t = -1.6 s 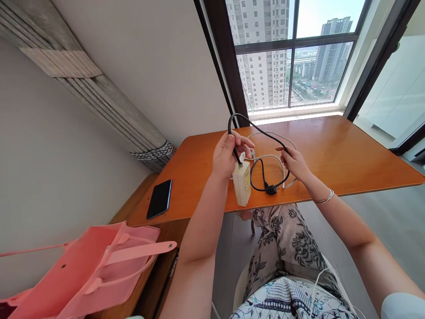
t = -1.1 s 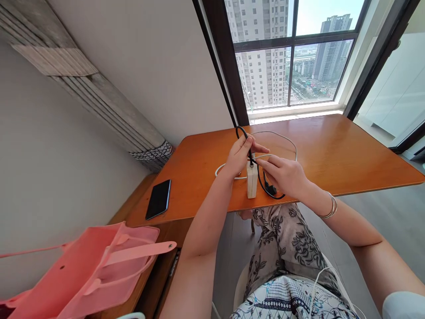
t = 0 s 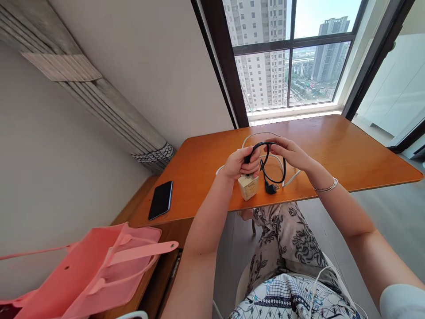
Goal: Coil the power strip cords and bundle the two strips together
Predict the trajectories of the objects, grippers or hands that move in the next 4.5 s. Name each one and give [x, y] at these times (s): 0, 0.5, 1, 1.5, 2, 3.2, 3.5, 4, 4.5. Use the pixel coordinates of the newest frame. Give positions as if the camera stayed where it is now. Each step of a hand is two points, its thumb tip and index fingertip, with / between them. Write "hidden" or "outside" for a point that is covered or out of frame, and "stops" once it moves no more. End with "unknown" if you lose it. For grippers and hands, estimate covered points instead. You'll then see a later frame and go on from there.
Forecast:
cream power strip with black cord: [248, 186] [251, 186] [251, 184] [250, 182] [251, 190] [243, 187] [245, 192] [245, 197] [246, 196]
left hand: [258, 143]/[251, 161] [250, 136]/[247, 155] [243, 134]/[254, 146] [231, 131]/[245, 142] [228, 136]/[236, 151] [227, 131]/[233, 149] [251, 147]/[249, 161] [266, 154]/[265, 173] [271, 152]/[267, 166]
right hand: [268, 147]/[264, 146] [269, 140]/[264, 146] [263, 160]/[258, 159] [266, 171]/[263, 161] [270, 158]/[261, 150] [269, 168]/[259, 163] [263, 167]/[253, 166] [270, 166]/[268, 149] [265, 162]/[278, 161]

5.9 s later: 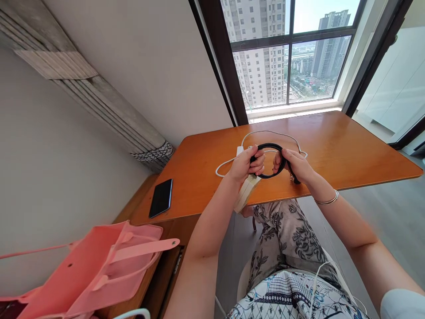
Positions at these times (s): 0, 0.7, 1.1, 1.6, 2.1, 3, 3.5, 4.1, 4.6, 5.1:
cream power strip with black cord: [246, 191] [255, 186] [252, 180] [258, 187] [266, 174] [259, 188] [258, 187] [255, 185] [266, 183] [276, 178]
left hand: [261, 139]/[254, 156] [218, 130]/[231, 147] [229, 137]/[242, 144] [247, 154]/[249, 158] [263, 164]/[265, 167] [256, 164]/[251, 159] [261, 150]/[262, 147] [254, 142]/[251, 147] [244, 147]/[240, 151] [257, 157]/[255, 158]
right hand: [282, 148]/[277, 162] [276, 169]/[274, 157] [269, 180]/[261, 166] [265, 189]/[264, 160] [261, 175]/[274, 150] [274, 158]/[272, 147] [279, 156]/[276, 150] [260, 197]/[255, 172] [276, 202]/[270, 176] [280, 190]/[286, 168]

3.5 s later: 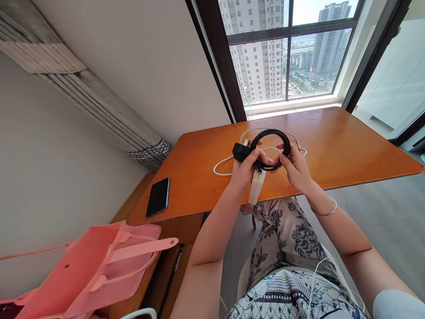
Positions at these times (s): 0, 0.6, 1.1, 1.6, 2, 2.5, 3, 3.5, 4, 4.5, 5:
cream power strip with black cord: [257, 186] [254, 183] [264, 180] [274, 176] [277, 160] [277, 166] [275, 166] [291, 137] [325, 124] [323, 123] [322, 122]
left hand: [260, 148]/[260, 145] [252, 140]/[249, 144] [242, 145]/[238, 149] [255, 155]/[253, 156] [264, 161]/[273, 165] [270, 173]/[270, 171] [267, 171]/[266, 169] [262, 154]/[267, 156] [272, 170]/[271, 167] [272, 176]/[274, 174] [273, 177]/[275, 176]
right hand: [278, 154]/[275, 147] [259, 196]/[254, 170] [275, 200]/[269, 174] [280, 189]/[285, 167] [276, 148]/[275, 151] [270, 163]/[274, 168] [276, 164]/[280, 158] [292, 136]/[299, 132] [326, 124]/[332, 125] unknown

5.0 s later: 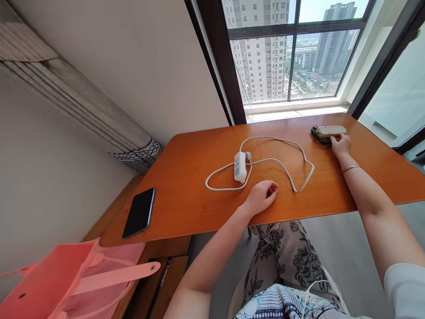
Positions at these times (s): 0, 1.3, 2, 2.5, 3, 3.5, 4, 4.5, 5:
white power strip with blue sockets: [240, 167] [240, 167] [240, 167] [240, 167] [243, 166] [239, 166] [272, 244] [264, 222] [261, 230]
left hand: [275, 193]/[277, 191] [275, 192]/[277, 191] [275, 191]/[278, 190] [275, 191]/[278, 189] [241, 159]/[233, 155] [247, 160]/[241, 153] [267, 201]/[273, 188] [267, 211]/[267, 193] [268, 227]/[274, 211]
right hand: [330, 137]/[333, 136] [344, 140]/[341, 137] [331, 145]/[330, 143] [312, 176]/[311, 171] [297, 202]/[291, 197] [290, 206]/[284, 200] [284, 163]/[294, 137] [277, 160]/[280, 144] [274, 152]/[282, 130]

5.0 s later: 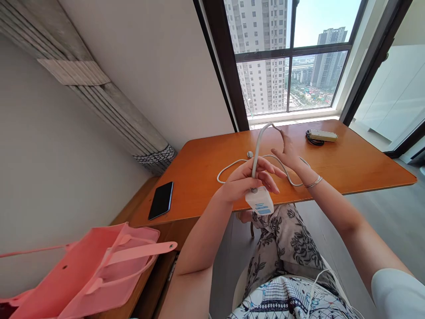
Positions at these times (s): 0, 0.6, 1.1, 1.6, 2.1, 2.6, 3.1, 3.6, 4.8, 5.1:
white power strip with blue sockets: [260, 200] [255, 204] [250, 178] [253, 190] [258, 210] [265, 214] [271, 204] [261, 186] [265, 201] [264, 205]
left hand: [264, 185]/[267, 175] [250, 183]/[250, 170] [247, 166]/[248, 146] [260, 175]/[273, 157] [276, 186]/[277, 187] [271, 166]/[271, 174] [256, 154]/[257, 166] [220, 137]/[236, 149] [264, 167]/[267, 162] [267, 168]/[268, 171]
right hand: [272, 149]/[278, 131] [269, 152]/[269, 137] [274, 166]/[268, 162] [271, 179]/[267, 179] [273, 172]/[270, 162] [279, 152]/[277, 157] [278, 163]/[271, 160] [289, 182]/[284, 170] [276, 193]/[265, 190] [274, 188]/[266, 184]

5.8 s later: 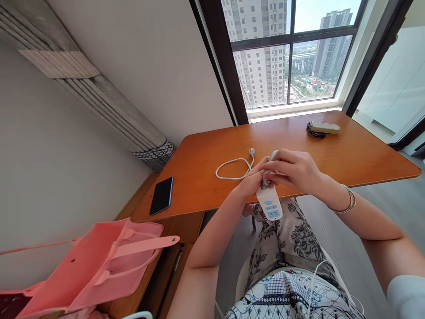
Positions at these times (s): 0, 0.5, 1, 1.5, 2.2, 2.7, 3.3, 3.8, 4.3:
white power strip with blue sockets: [270, 202] [263, 223] [264, 216] [265, 212] [268, 215] [271, 208] [265, 204] stops
left hand: [274, 167]/[275, 165] [256, 158]/[257, 176] [259, 154]/[264, 169] [264, 153]/[261, 169] [253, 148]/[254, 167] [249, 142]/[258, 161] [227, 138]/[244, 156] [236, 143]/[243, 168] [242, 145]/[257, 163]
right hand: [266, 176]/[260, 169] [277, 158]/[269, 167] [281, 151]/[281, 162] [283, 141]/[283, 162] [285, 144]/[282, 164] [278, 150]/[276, 162] [274, 168]/[262, 175] [283, 154]/[267, 167] [275, 158]/[268, 169]

